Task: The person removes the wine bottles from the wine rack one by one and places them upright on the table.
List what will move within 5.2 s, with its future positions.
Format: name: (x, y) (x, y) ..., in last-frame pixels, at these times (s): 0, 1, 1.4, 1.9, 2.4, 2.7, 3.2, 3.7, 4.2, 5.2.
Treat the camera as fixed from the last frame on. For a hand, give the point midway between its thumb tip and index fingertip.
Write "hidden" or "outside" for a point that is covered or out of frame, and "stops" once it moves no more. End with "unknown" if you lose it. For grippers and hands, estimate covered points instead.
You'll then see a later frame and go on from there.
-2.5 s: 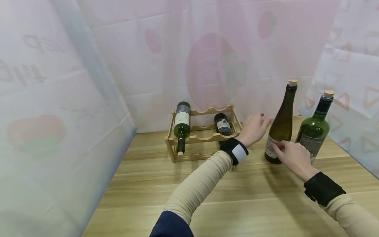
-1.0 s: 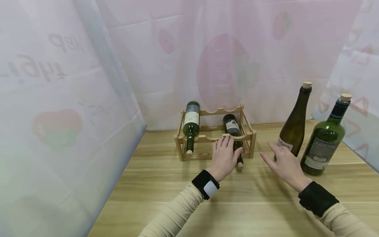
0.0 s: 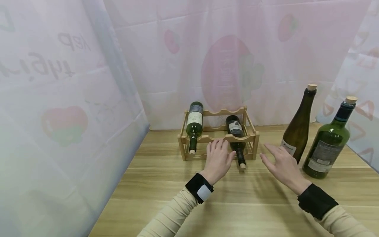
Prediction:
left hand: (226, 146) (219, 146) (215, 145) (209, 145) (199, 143) (195, 143) (191, 142) (189, 140) (190, 142) (190, 143)
right hand: (257, 149) (254, 150) (254, 150) (253, 151) (252, 152) (252, 153) (252, 154) (249, 152) (245, 153) (230, 154)

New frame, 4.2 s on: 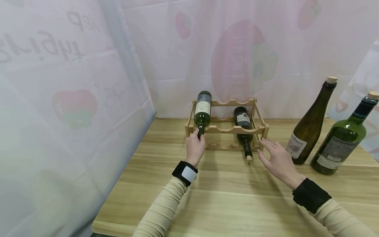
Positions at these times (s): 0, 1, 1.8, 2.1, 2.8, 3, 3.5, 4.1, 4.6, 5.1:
right hand: (254, 146) (238, 146) (231, 144) (230, 144) (226, 141) (224, 141) (219, 139) (212, 134) (207, 129) (206, 124)

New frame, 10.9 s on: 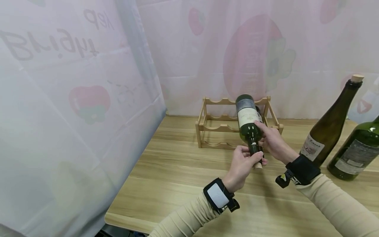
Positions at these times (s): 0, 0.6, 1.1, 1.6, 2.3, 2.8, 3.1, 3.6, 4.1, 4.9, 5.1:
green wine bottle with white and grey label: (249, 123) (252, 124) (255, 124) (257, 125) (261, 127) (263, 128) (264, 127) (267, 127) (269, 128) (269, 124) (268, 124)
left hand: (253, 150) (257, 151) (259, 151) (263, 152) (266, 154) (267, 154) (269, 154) (273, 155) (277, 156) (272, 151) (270, 151)
right hand: (248, 126) (251, 126) (254, 126) (256, 127) (261, 129) (263, 129) (264, 129) (268, 129) (270, 129) (271, 126) (268, 125)

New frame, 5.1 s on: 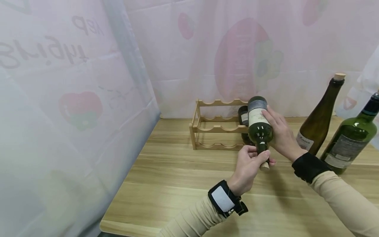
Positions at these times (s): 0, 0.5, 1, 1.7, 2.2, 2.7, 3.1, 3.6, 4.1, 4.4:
green wine bottle with white and grey label: (259, 124) (261, 124) (264, 126) (268, 130) (271, 135) (269, 137) (272, 139) (276, 141) (280, 143) (282, 144)
left hand: (262, 150) (257, 145) (256, 143) (243, 132) (253, 132) (253, 121) (256, 122) (260, 123) (265, 125) (268, 124)
right hand: (259, 124) (257, 124) (260, 126) (267, 131) (268, 136) (264, 141) (266, 143) (269, 146) (274, 148) (276, 149)

